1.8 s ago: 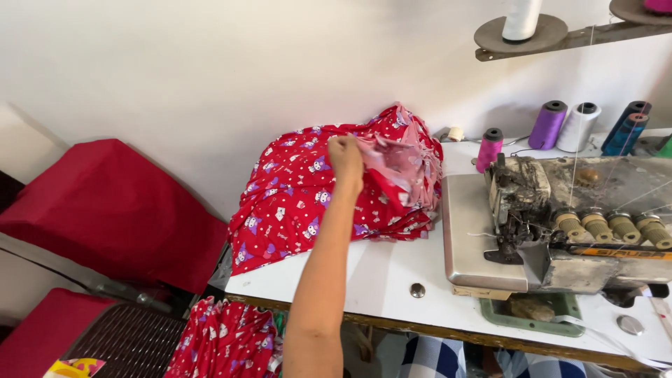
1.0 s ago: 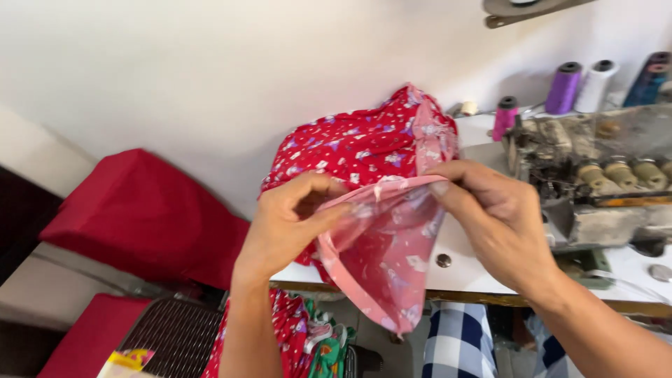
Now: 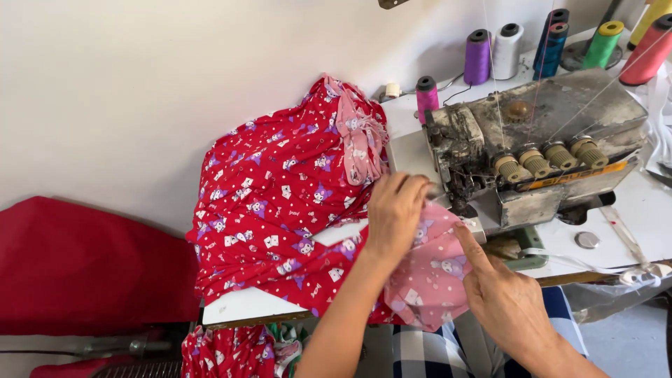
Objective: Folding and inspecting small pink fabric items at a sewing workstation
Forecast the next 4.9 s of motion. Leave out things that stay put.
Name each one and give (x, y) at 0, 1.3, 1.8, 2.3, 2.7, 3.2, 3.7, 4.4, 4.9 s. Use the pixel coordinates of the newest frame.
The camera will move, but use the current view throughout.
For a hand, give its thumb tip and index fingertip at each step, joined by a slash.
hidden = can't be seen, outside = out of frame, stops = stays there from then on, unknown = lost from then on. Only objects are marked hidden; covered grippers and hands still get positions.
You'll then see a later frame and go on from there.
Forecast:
red cartoon-print garment with pink inside: (368, 273) (392, 255) (393, 260) (366, 274) (366, 274) (366, 274) (360, 274) (358, 268) (356, 267)
white elastic loop: hidden hidden hidden (588, 320) (495, 301) (489, 302) (467, 266) (473, 252) (474, 248)
left hand: (433, 188)/(426, 187) (455, 233)/(463, 220) (455, 237)/(464, 223) (566, 333)/(561, 302) (487, 314)/(491, 310) (465, 297)/(467, 284) (461, 265)/(459, 262) (456, 220)/(455, 221) (451, 209)/(447, 204)
right hand: (476, 276)/(463, 226) outside outside (599, 320)/(614, 314) (530, 298)/(516, 291) (513, 296)/(496, 300) (488, 279)/(500, 271) (488, 261)/(489, 281) (492, 267)/(494, 290)

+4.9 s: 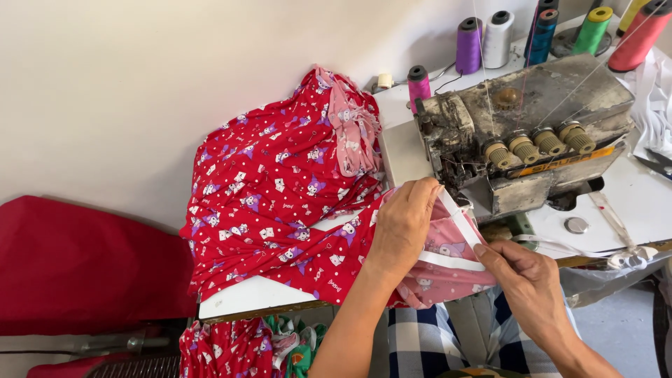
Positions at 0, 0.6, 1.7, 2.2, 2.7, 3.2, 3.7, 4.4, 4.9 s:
red cartoon-print garment with pink inside: (346, 252) (347, 244) (337, 237) (326, 251) (312, 279) (321, 277) (330, 258) (337, 266) (332, 265)
white elastic loop: (462, 231) (460, 231) (435, 230) (424, 229) (425, 263) (429, 269) (438, 264) (428, 259) (409, 263)
left hand: (439, 193)/(435, 188) (437, 193)/(434, 187) (418, 168)/(411, 168) (415, 165)/(405, 162) (404, 273)/(402, 241) (411, 304)/(408, 276) (387, 296)/(393, 297) (408, 324)/(401, 328) (376, 302)/(381, 306)
right hand: (480, 249)/(483, 272) (488, 256)/(505, 276) (453, 232)/(478, 244) (447, 229)/(466, 243) (445, 309)/(433, 294) (443, 342)/(438, 318) (441, 334)/(441, 328) (420, 342)/(413, 315) (412, 347)/(423, 300)

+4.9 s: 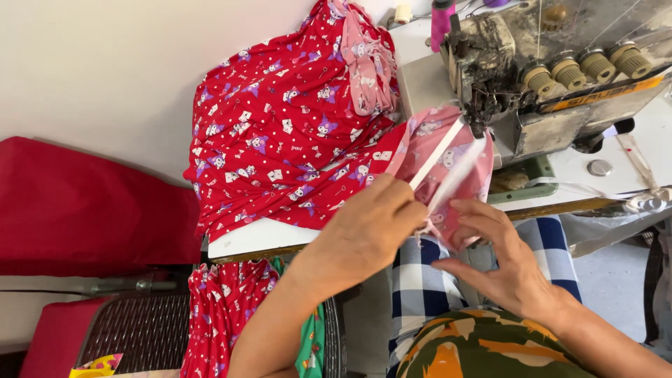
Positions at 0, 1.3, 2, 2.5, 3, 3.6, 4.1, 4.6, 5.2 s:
red cartoon-print garment with pink inside: (362, 178) (345, 194) (356, 186) (355, 175) (352, 158) (346, 168) (335, 206) (343, 203) (343, 196)
white elastic loop: (449, 173) (451, 193) (477, 191) (472, 183) (463, 154) (437, 157) (457, 185) (464, 187) (480, 189)
left hand: (411, 215)/(416, 219) (425, 238)/(431, 253) (437, 210)/(456, 209) (433, 206)/(446, 210) (432, 179)/(452, 177) (412, 164)/(426, 174) (469, 276)/(457, 275) (480, 266)/(471, 270) (464, 202)/(464, 177)
right hand: (440, 266)/(458, 215) (466, 185)/(454, 177) (512, 250)/(497, 244) (526, 262)/(500, 247) (490, 200)/(482, 192) (492, 148)/(472, 148) (479, 228)/(465, 207) (490, 251)/(475, 246) (519, 261)/(503, 253)

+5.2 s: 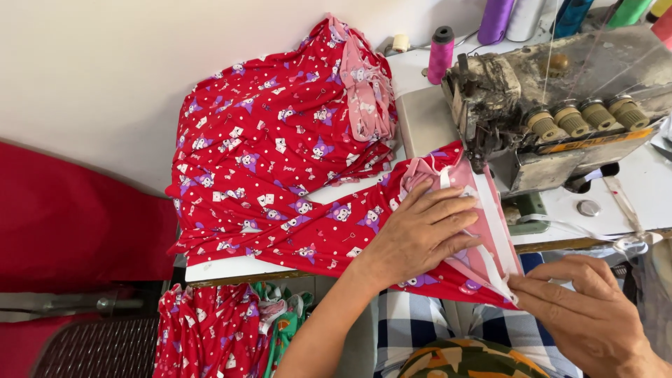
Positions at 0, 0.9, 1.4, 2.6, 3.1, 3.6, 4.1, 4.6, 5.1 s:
red cartoon-print garment with pink inside: (352, 231) (366, 216) (369, 220) (361, 236) (363, 231) (360, 226) (359, 221) (380, 221) (375, 246)
white elastic loop: (491, 231) (455, 176) (442, 175) (480, 184) (491, 228) (493, 214) (491, 199) (447, 176) (428, 213)
left hand: (476, 243)/(476, 218) (439, 176)/(441, 163) (412, 182)/(419, 173) (504, 233)/(498, 223) (518, 297)/(510, 301) (514, 262)/(504, 278) (501, 217)/(497, 231) (375, 190)/(403, 167) (392, 248)/(415, 254)
right hand: (530, 308)/(514, 297) (492, 204)/(483, 199) (495, 201)/(485, 198) (493, 274)/(487, 268) (507, 274)/(498, 263) (514, 256)/(509, 243) (509, 228)/(515, 224) (509, 226)/(505, 217) (441, 291)/(451, 255)

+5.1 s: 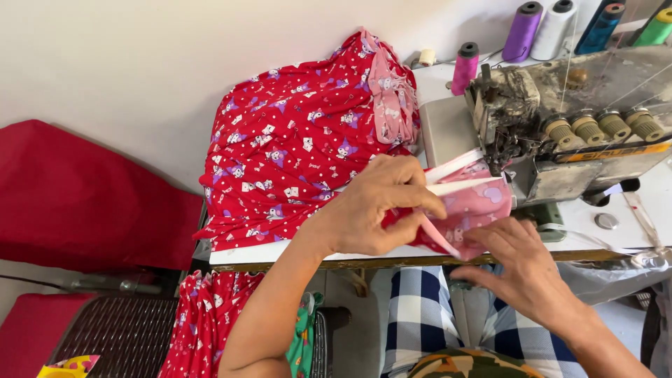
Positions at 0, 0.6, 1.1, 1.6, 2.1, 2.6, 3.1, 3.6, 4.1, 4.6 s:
red cartoon-print garment with pink inside: (399, 220) (406, 194) (373, 216) (382, 215) (381, 212) (372, 198) (393, 223) (396, 230) (387, 226) (376, 213)
white elastic loop: (452, 184) (458, 190) (495, 212) (511, 223) (514, 224) (501, 212) (500, 240) (506, 243) (504, 239) (510, 228)
left hand: (416, 216)/(438, 218) (444, 251)/(445, 250) (487, 307)/(483, 303) (493, 233)/(499, 224) (494, 229)/(495, 212) (462, 213)/(476, 205) (494, 354)/(478, 337) (499, 365)/(482, 348) (506, 365)/(479, 341) (479, 254)/(485, 222)
right hand: (457, 272)/(468, 238) (490, 237)/(481, 230) (502, 256)/(494, 242) (529, 286)/(511, 279) (544, 291)/(523, 283) (521, 236)/(508, 224) (513, 213)/(495, 207) (510, 265)/(496, 249) (519, 274)/(502, 263) (532, 283)/(519, 274)

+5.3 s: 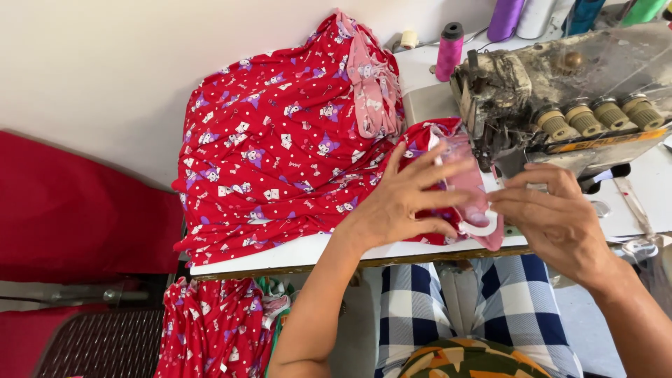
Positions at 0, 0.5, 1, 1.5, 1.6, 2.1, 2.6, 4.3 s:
red cartoon-print garment with pink inside: (352, 215) (378, 246) (368, 242) (358, 224) (353, 223) (374, 223) (363, 219) (317, 238)
white elastic loop: (483, 220) (508, 259) (508, 245) (497, 219) (495, 210) (501, 216) (501, 200) (449, 219)
dark blue thread snips: outside outside outside outside outside outside outside (607, 214)
left hand: (453, 230)/(472, 196) (529, 360)/(520, 346) (510, 316)/(505, 293) (460, 211)/(462, 191) (465, 214)/(466, 182) (523, 319)/(493, 295) (487, 235)/(490, 221) (430, 206)/(426, 202)
right hand: (499, 215)/(489, 206) (518, 225)/(498, 219) (537, 330)/(516, 314) (519, 279)/(509, 268) (516, 264)/(502, 256) (522, 292)/(513, 283) (519, 246)/(503, 241) (591, 223)/(609, 199)

